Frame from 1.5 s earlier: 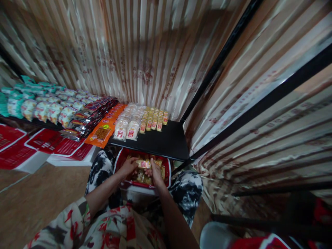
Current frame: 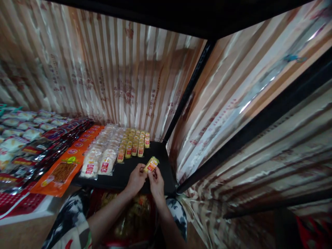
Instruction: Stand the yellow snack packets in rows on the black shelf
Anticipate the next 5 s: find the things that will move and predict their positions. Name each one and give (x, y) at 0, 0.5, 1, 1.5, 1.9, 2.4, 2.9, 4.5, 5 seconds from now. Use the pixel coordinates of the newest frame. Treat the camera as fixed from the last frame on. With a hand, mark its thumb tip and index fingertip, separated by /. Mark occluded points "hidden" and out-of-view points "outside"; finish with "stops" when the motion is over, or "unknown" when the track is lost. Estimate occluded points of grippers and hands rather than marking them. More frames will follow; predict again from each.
yellow snack packet with red label: (151, 165) (157, 144) (154, 139) stops
left hand: (147, 172)/(147, 169) (155, 152)/(157, 147) (156, 145)/(156, 143) (155, 147)/(155, 144) (154, 146)/(154, 145) (154, 145)/(153, 144) (154, 153)/(154, 150) (133, 201)/(138, 199) (130, 199)/(135, 198)
right hand: (149, 171)/(151, 165) (157, 146)/(159, 144) (155, 142)/(156, 140) (154, 141)/(154, 140) (156, 145)/(155, 142) (151, 151)/(149, 148) (154, 151)/(152, 147) unknown

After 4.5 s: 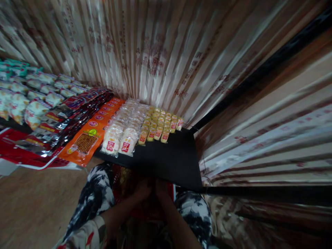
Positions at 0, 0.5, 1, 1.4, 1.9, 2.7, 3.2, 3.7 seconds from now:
yellow snack packet with red label: hidden hidden (153, 205) (155, 192) (170, 171) (187, 133) (183, 126) (183, 127)
left hand: (151, 185)/(156, 183) (148, 182)/(153, 183) (147, 208)/(150, 201) (152, 198)/(147, 188) (170, 177)/(164, 170) (184, 140)/(183, 137) (182, 135)/(179, 132) (181, 136)/(179, 134)

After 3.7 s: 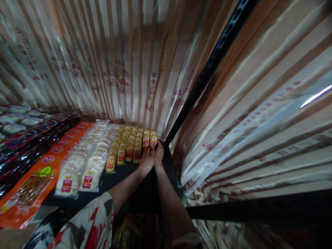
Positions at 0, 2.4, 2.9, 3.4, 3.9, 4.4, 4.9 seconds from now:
yellow snack packet with red label: hidden hidden (105, 243) outside (136, 202) (148, 159) (146, 146)
right hand: (154, 145)/(156, 141) (122, 222)/(120, 217) outside (119, 247)/(119, 234) (140, 204)/(142, 194) (151, 163)/(152, 158) (150, 153)/(149, 150)

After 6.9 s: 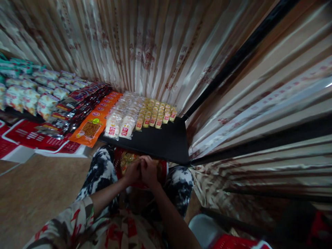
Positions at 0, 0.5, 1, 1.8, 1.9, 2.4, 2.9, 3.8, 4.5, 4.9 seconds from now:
yellow snack packet with red label: hidden hidden (143, 171) (145, 165) (145, 165) (147, 159) (160, 152) (168, 128) (167, 122) (168, 121)
right hand: (144, 160)/(139, 159) (147, 176)/(145, 174) (147, 174)/(144, 170) (151, 167)/(148, 162) (152, 168)/(148, 162) (153, 165)/(152, 159) (166, 151)/(167, 146) (171, 126)/(168, 121) stops

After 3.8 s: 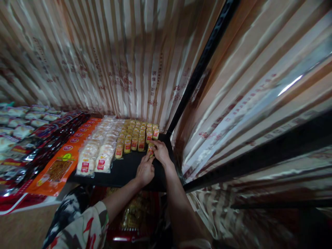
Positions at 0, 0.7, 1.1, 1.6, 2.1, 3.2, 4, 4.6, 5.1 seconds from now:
yellow snack packet with red label: (150, 149) (149, 143) stops
yellow snack packet with red label: hidden hidden hidden hidden hidden (132, 204) (136, 206) (145, 197) (152, 170)
left hand: (151, 166)/(155, 157) (150, 160)/(153, 151) (150, 158)/(153, 148) (149, 159)/(152, 149) (141, 191)/(148, 190) (125, 210)/(129, 205) (131, 212)/(131, 198) (140, 204)/(141, 208) (147, 176)/(149, 177)
right hand: (152, 147)/(149, 142) (152, 145)/(154, 140) (152, 144)/(152, 143) (152, 145)/(152, 143) (152, 167)/(151, 164) (141, 209)/(140, 204) (142, 215)/(141, 199) (149, 197)/(151, 181) (153, 172)/(153, 166)

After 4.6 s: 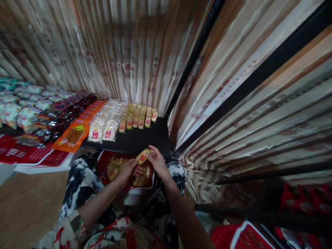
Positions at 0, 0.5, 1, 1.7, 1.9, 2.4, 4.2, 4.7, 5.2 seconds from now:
yellow snack packet with red label: (144, 156) (150, 140) (159, 123) (155, 119) stops
yellow snack packet with red label: hidden hidden hidden hidden hidden hidden hidden (123, 170) (120, 163)
left hand: (139, 159)/(140, 163) (146, 143)/(148, 145) (154, 130)/(155, 127) (153, 127)/(154, 124) (153, 127)/(154, 124) (150, 129)/(152, 127) unknown
right hand: (147, 154)/(149, 147) (151, 140)/(151, 138) (159, 124)/(161, 119) (156, 120)/(156, 116) (156, 120)/(157, 116) (154, 119)/(156, 114) (128, 173)/(125, 167) (130, 168)/(123, 163) (126, 164)/(123, 158)

